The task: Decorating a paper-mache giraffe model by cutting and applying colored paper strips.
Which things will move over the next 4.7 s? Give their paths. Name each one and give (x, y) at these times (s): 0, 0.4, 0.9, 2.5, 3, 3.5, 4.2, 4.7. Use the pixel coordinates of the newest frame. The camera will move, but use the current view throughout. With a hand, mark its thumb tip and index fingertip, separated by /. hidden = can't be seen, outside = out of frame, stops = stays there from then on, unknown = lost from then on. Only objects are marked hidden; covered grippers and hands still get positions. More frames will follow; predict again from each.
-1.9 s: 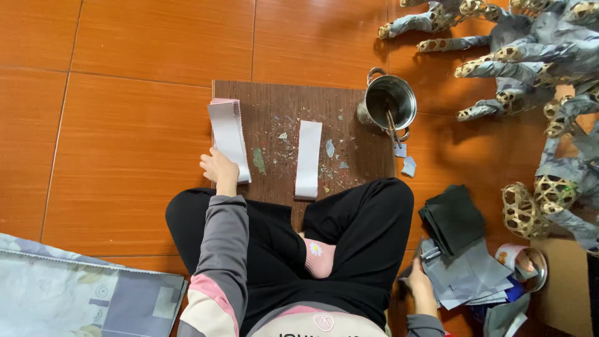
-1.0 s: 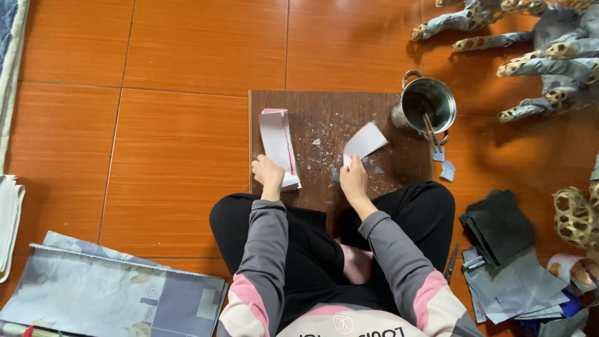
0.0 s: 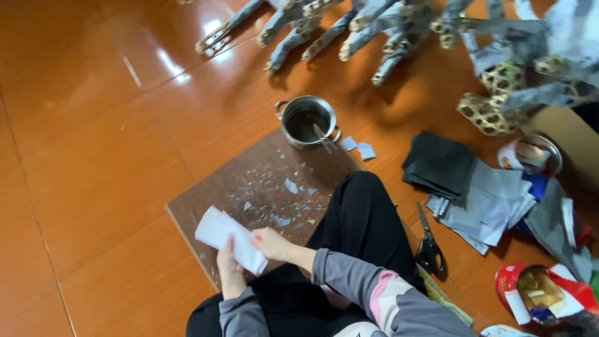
stack of red-and-white paper strips: (230, 240) (300, 247) (428, 135) (377, 158) stops
paper-mache giraffe model: hidden hidden hidden outside (140, 88) (181, 202) (181, 202) (189, 203)
left hand: (230, 235)/(234, 233) (281, 223)/(278, 217) (310, 248)/(308, 247) unknown
right hand: (251, 240)/(258, 246) (306, 243)/(304, 234) (429, 138)/(428, 117) outside (242, 220)/(235, 188) (368, 311)/(338, 253) (446, 183)/(446, 179) (443, 190)/(450, 193)

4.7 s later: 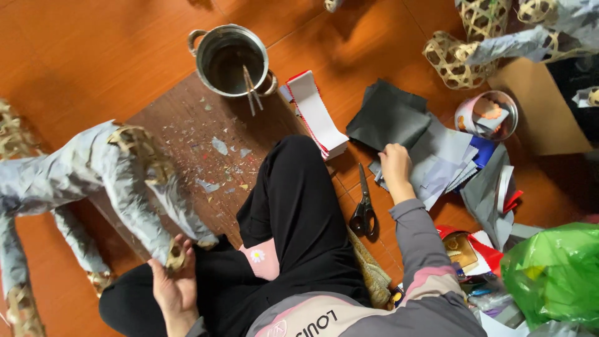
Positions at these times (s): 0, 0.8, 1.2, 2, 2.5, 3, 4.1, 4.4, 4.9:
paper-mache giraffe model: (70, 173) (61, 185) (61, 185) (66, 185) (65, 183) (69, 174) (66, 173) (60, 179) (62, 177)
black paper square: (390, 119) (265, 223) (236, 240) (179, 251) (188, 231) (192, 226) (220, 224) (211, 224) (200, 221)
left hand: (150, 262)/(171, 240) (238, 258)/(229, 245) (202, 270)/(208, 257) (163, 284)/(173, 258) (175, 250)/(178, 244) (169, 229)/(177, 226) (180, 219)/(169, 211) (177, 220)/(168, 214) (173, 220)/(167, 211)
right hand: (381, 152)/(387, 157) (278, 224)/(282, 225) (233, 233)/(228, 220) (171, 266)/(176, 260) (166, 232)/(171, 225) (158, 216)/(164, 201) (236, 237)/(218, 229) (199, 237)/(209, 231) (192, 237)/(191, 224)

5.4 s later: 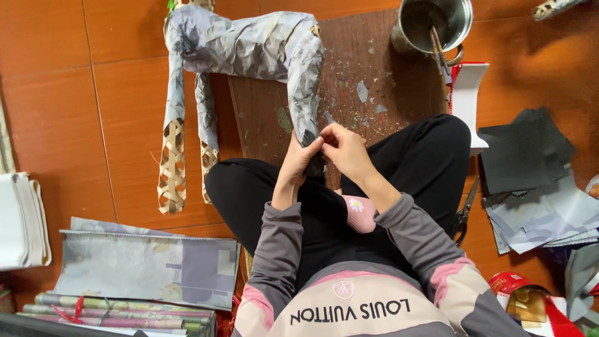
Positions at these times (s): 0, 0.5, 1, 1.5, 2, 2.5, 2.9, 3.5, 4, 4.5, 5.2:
black paper square: (314, 157) (314, 158) (312, 167) (310, 164) (331, 157) stops
long red-and-white paper strip: hidden hidden (474, 111) (514, 113) (486, 205) (444, 228) (488, 235) (428, 223) (443, 104) (466, 91) (426, 87)
long paper strip with white backing: hidden hidden hidden hidden (495, 209) (441, 251) (488, 235) (462, 227) (413, 214) (408, 205) (416, 219)
left hand: (326, 134)/(309, 120) (319, 137)/(311, 134) (318, 145)/(316, 153) (309, 136)/(311, 149) (326, 140)/(295, 123) (416, 268)/(435, 231) (375, 237)/(384, 222) (361, 217)/(367, 202) (352, 205)/(358, 199) (351, 198)/(357, 196) (344, 198)/(346, 189)
right hand: (320, 144)/(318, 139) (335, 150)/(321, 130) (478, 149)/(495, 147) (520, 144)/(526, 146) (538, 173)/(557, 155) (503, 183)/(505, 160) (594, 231)/outside (370, 211)/(377, 212) (429, 66)/(428, 70) (412, 19)/(409, 18) (430, 73)/(422, 45)

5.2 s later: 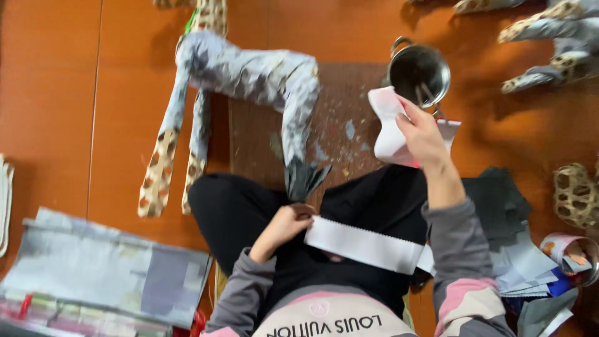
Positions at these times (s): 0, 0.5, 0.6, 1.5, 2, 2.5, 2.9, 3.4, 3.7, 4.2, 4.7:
black paper square: (303, 179) (303, 179) (303, 179) (303, 179) (303, 179) (307, 196) (305, 195) stops
long red-and-white paper strip: (393, 131) (369, 189) (365, 186) (370, 168) (379, 170) (364, 163) (361, 156) (342, 162) (328, 170) (327, 115) (333, 153)
long paper strip with white backing: (374, 248) (409, 251) stops
left hand: (313, 221)/(316, 213) (264, 195)/(286, 185) (280, 180)/(284, 179) (277, 168)/(279, 171) (300, 171)/(295, 163) (313, 174)/(297, 168) (310, 174)/(297, 163) (304, 168)/(288, 154) (275, 174)/(242, 157) (354, 163)/(374, 133) (310, 163)/(296, 155)
right hand: (397, 120)/(392, 96) (298, 198)/(288, 184) (290, 199)/(285, 178) (315, 175)/(320, 170) (314, 175)/(318, 174) (396, 161)/(392, 160) (305, 174)/(306, 161) (288, 160)/(295, 163) (284, 163)/(289, 159) (305, 162)/(319, 156) (364, 139)/(373, 139)

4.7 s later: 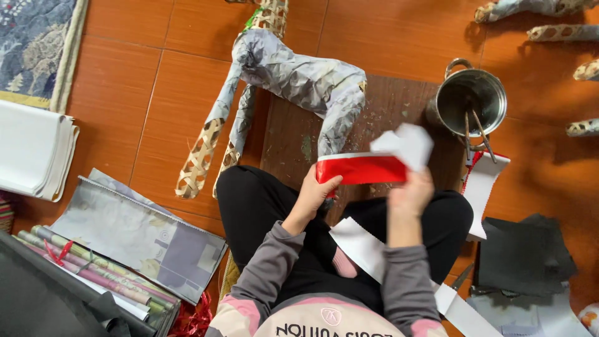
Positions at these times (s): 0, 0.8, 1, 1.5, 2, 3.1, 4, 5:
long red-and-white paper strip: (365, 168) (365, 162) (365, 166) (343, 156) (360, 160) (317, 156) (366, 153) (344, 159)
left hand: (340, 174)/(328, 163) (342, 173)/(326, 155) (336, 177)/(308, 146) (385, 164)/(405, 145) (347, 166)/(330, 146) (301, 130)/(277, 110) (350, 154)/(331, 131) (343, 160)/(323, 136)
right hand: (400, 161)/(409, 162) (319, 162)/(324, 165) (317, 162)/(321, 160) (334, 169)/(348, 150) (403, 159)/(407, 152) (317, 150)/(338, 137) (444, 158)/(455, 156) (349, 103)/(385, 84)

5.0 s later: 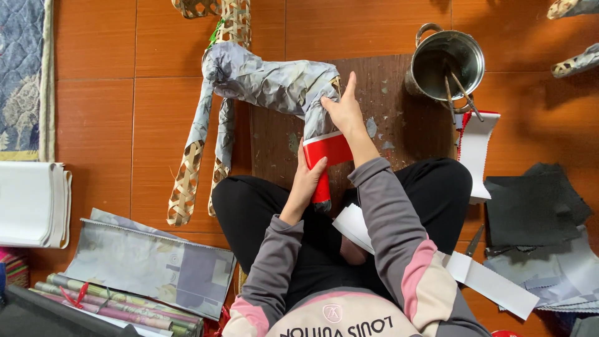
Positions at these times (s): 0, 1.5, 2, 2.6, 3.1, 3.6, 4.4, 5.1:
long red-and-white paper strip: (327, 155) (326, 156) (320, 157) (317, 168) (311, 166) (321, 168) (316, 167) (314, 167)
wooden glue stick: (449, 98) (449, 98) (449, 98) (449, 98) (449, 98) (454, 83) (405, 104) hidden
left hand: (325, 157)/(301, 137) (325, 158)/(298, 136) (326, 157)/(300, 135) (328, 158)/(302, 132) (283, 127)/(250, 108) (316, 124)/(299, 100) (303, 124)/(301, 104) (308, 139)/(299, 111)
right hand: (322, 99)/(353, 73) (347, 148)/(354, 151) (334, 117)/(334, 117) (304, 126)/(314, 141) (309, 124)/(303, 135) (450, 99)/(452, 96) (398, 127)/(386, 127) (360, 160)/(350, 151)

